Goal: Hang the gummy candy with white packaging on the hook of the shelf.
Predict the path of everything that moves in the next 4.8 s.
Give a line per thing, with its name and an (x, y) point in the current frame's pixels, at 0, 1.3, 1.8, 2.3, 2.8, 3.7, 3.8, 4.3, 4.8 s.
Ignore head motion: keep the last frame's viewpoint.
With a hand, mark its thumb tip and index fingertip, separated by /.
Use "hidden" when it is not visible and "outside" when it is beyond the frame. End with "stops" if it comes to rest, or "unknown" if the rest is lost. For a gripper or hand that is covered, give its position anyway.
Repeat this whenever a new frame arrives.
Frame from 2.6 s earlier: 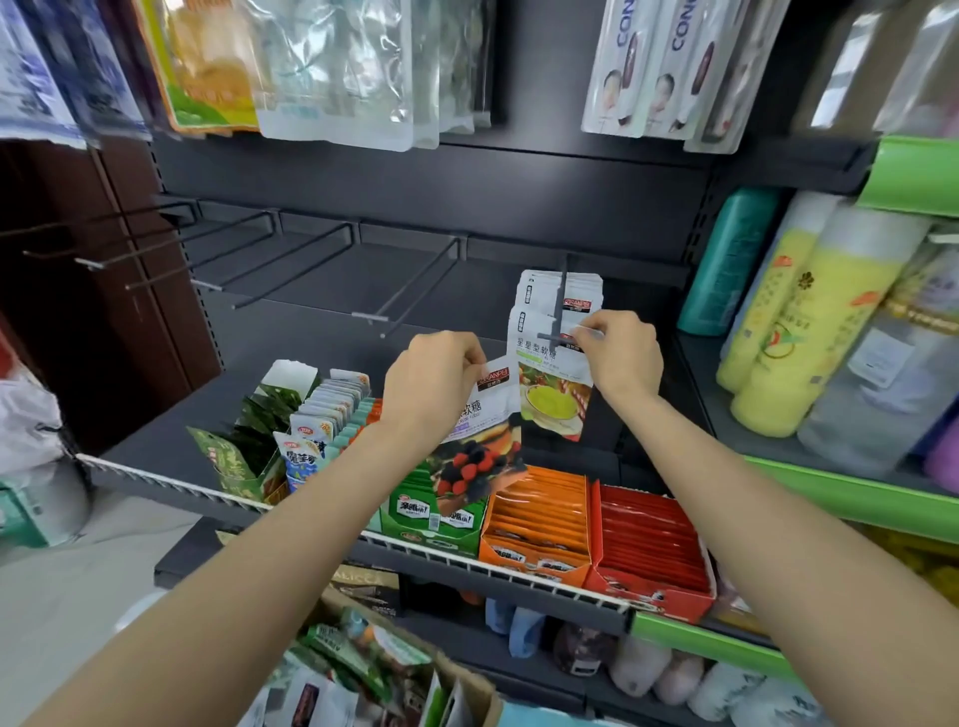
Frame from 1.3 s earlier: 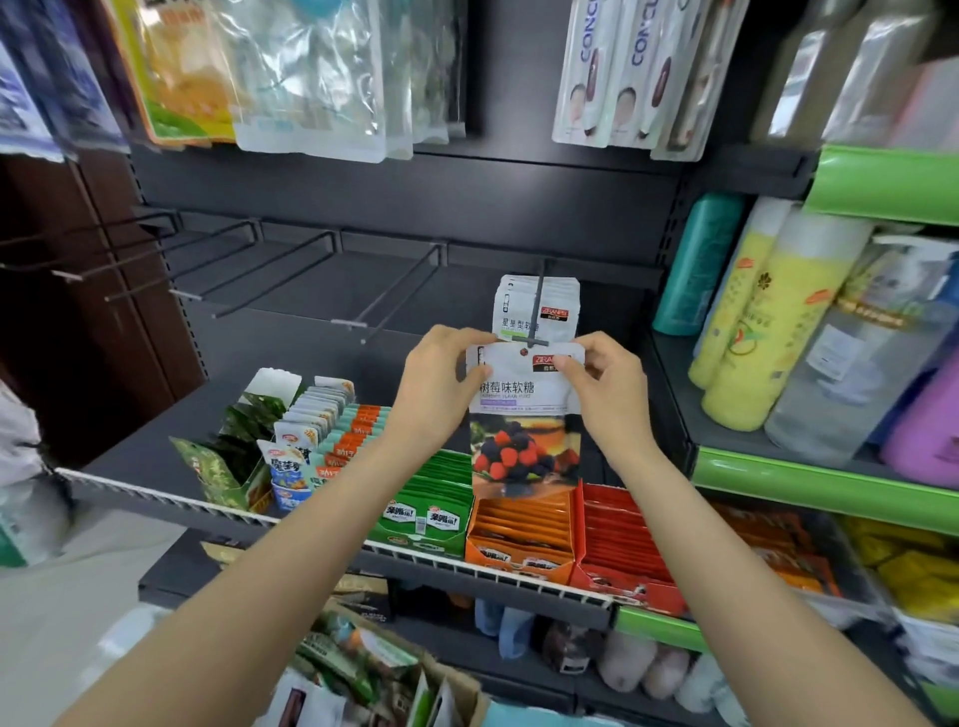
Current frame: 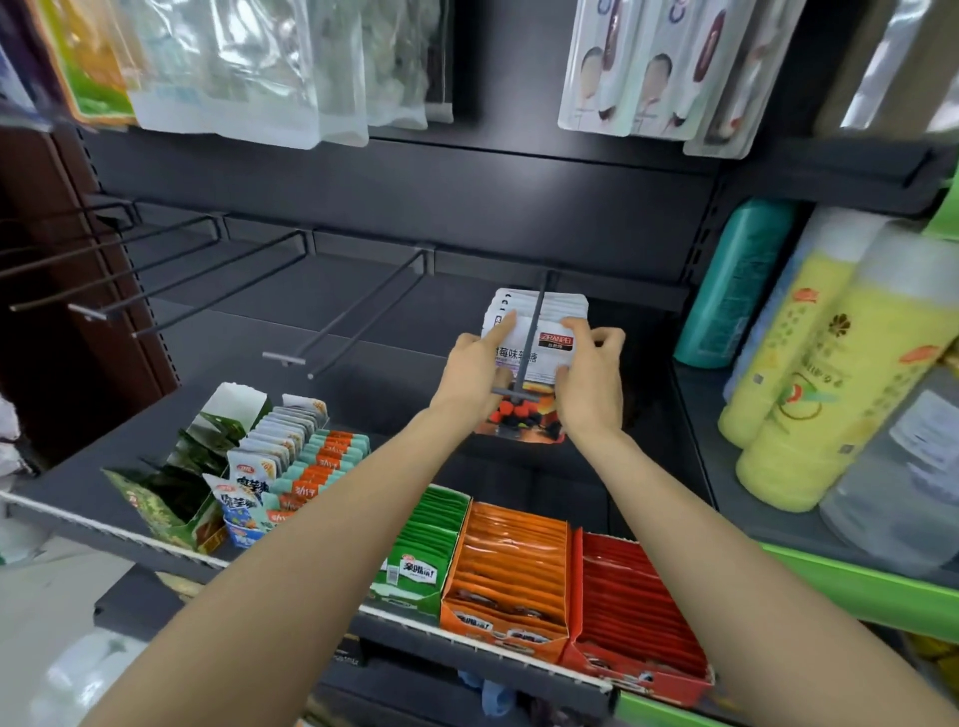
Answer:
white chocolate candy pouch with pink picture: hidden outside outside outside outside (342, 621) (336, 654) (345, 605) (383, 545)
white star gummy pouch with green cup picture: hidden hidden outside outside outside (460, 617) (459, 608) (478, 536) (506, 474)
left hand: (498, 359)/(507, 307) outside outside outside (182, 667)/(204, 653) (382, 520)/(407, 465) (404, 534)/(434, 477) (402, 486)/(401, 481) (397, 444)/(401, 455)
right hand: (571, 364)/(566, 318) outside outside outside outside (461, 550)/(457, 492) (455, 561)/(434, 509) (509, 532)/(500, 524) (540, 400)/(534, 406)

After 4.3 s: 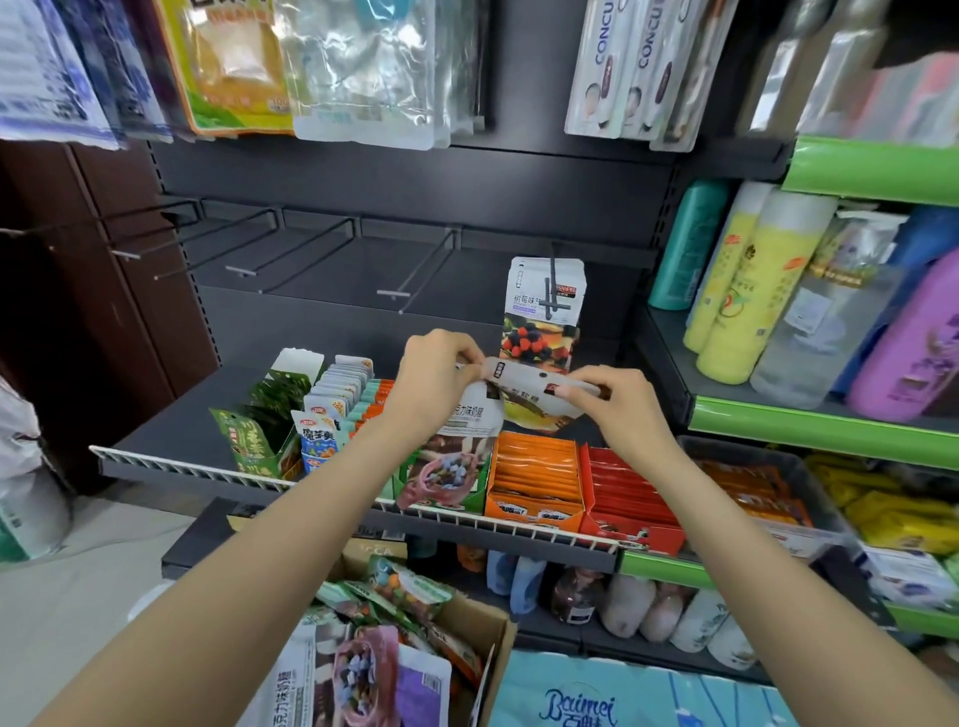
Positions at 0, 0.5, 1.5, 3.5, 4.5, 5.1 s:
white chocolate candy pouch with pink picture: (454, 442) (477, 401) (498, 371) (546, 329) (546, 317) (546, 317)
white star gummy pouch with green cup picture: (536, 393) (546, 364) (544, 326) hidden hidden hidden
white chocolate candy pouch with pink picture: (333, 678) (333, 678) (333, 678) (333, 678) (333, 678) (352, 698)
left hand: (484, 367)/(482, 365) (482, 337)/(484, 344) (501, 324)/(504, 329) (526, 295)/(525, 266) (365, 647)/(358, 596) (368, 711)/(374, 663)
right hand: (557, 386)/(550, 385) (567, 310)/(562, 317) (563, 284)/(569, 282) (569, 302)/(576, 271) (472, 693)/(486, 626) (471, 640)/(465, 637)

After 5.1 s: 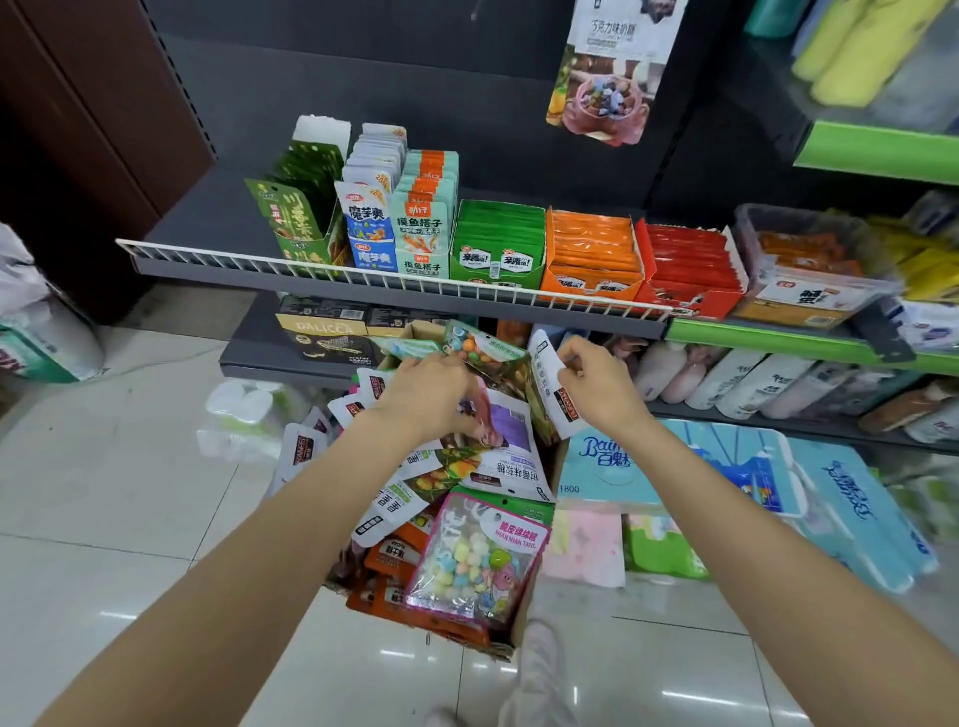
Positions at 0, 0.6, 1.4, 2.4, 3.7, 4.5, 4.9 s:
white star gummy pouch with green cup picture: (551, 384) (519, 379) (555, 349) (699, 131) (646, 47) (615, 35) outside
white chocolate candy pouch with pink picture: (462, 420) (441, 416) (490, 349) (594, 163) (552, 117) (555, 101) (587, 134)
left hand: (483, 423)/(477, 394) (401, 412)/(364, 397) (545, 267)/(540, 268) (614, 73)/(594, 90) (577, 38)/(580, 42) (545, 39)/(568, 37) (609, 67)/(618, 64)
right hand: (566, 370)/(559, 369) (544, 335)/(524, 297) (573, 275)/(575, 270) (681, 117)/(659, 93) (664, 12)/(669, 11) outside (690, 59)/(675, 36)

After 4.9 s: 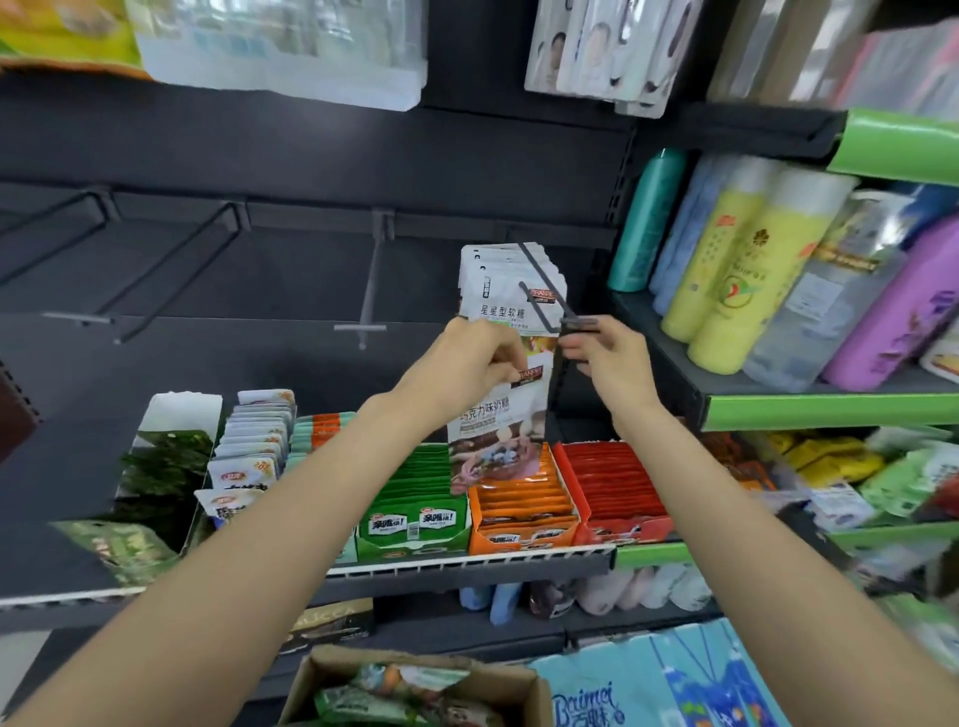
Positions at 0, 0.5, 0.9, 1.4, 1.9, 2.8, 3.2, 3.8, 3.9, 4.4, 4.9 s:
white chocolate candy pouch with pink picture: (499, 423) (556, 402) (545, 400) (516, 344) (517, 323) stops
left hand: (512, 371)/(520, 368) (511, 341)/(512, 337) (498, 326)/(500, 320) (477, 282)/(479, 281) (479, 335)/(478, 323) outside outside outside outside outside outside
right hand: (582, 346)/(563, 326) (598, 346)/(594, 349) (580, 330)/(580, 336) (562, 297)/(559, 304) (576, 342)/(581, 327) outside outside outside outside outside outside

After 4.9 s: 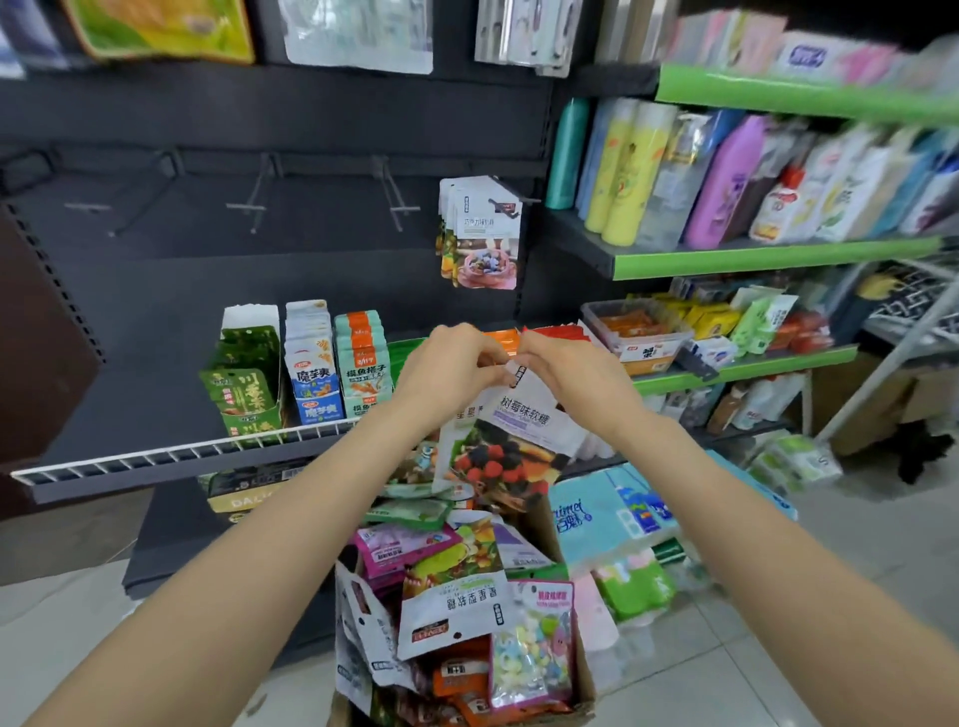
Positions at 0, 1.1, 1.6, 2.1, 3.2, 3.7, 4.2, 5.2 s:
white star gummy pouch with green cup picture: (453, 450) (505, 261) (498, 258) (493, 260) (490, 257) (518, 269) (536, 265) (535, 249)
white raspberry gummy pouch: (512, 438) (548, 241) (561, 230) (562, 222) (541, 210) (574, 181) stops
left hand: (517, 373)/(512, 369) (467, 232)/(475, 234) (470, 221)/(472, 229) (464, 221)/(471, 229) (465, 226)/(470, 231) (477, 247)/(480, 250) (489, 232)/(476, 228) (484, 220)/(488, 220)
right hand: (517, 349)/(525, 355) (541, 210)/(534, 218) (546, 206)/(543, 216) (540, 206)/(540, 216) (519, 200)/(517, 201) (525, 246)/(514, 244) (536, 240)/(524, 235) (532, 220)/(528, 209)

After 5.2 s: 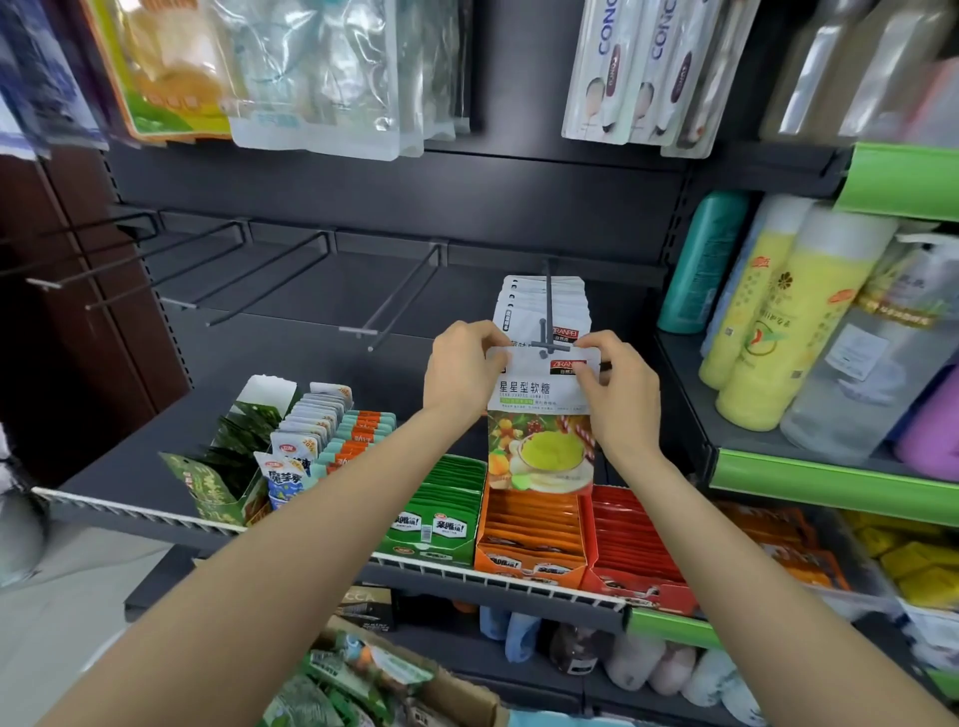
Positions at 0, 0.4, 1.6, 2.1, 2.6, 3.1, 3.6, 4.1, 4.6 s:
white star gummy pouch with green cup picture: (542, 418) (533, 384) (550, 370) stops
white star gummy pouch with green cup picture: hidden hidden outside outside outside outside outside (250, 685) (391, 450)
white raspberry gummy pouch: hidden hidden outside outside outside outside outside (341, 656) (520, 430)
left hand: (502, 348)/(509, 349) (505, 316)/(506, 306) outside/(270, 678) outside outside outside (250, 715)/(281, 677) (351, 559)/(353, 571) (392, 378)/(406, 385)
right hand: (579, 359)/(577, 342) (580, 337)/(580, 315) outside/(338, 675) outside outside outside outside (396, 553)/(424, 560) (558, 383)/(548, 398)

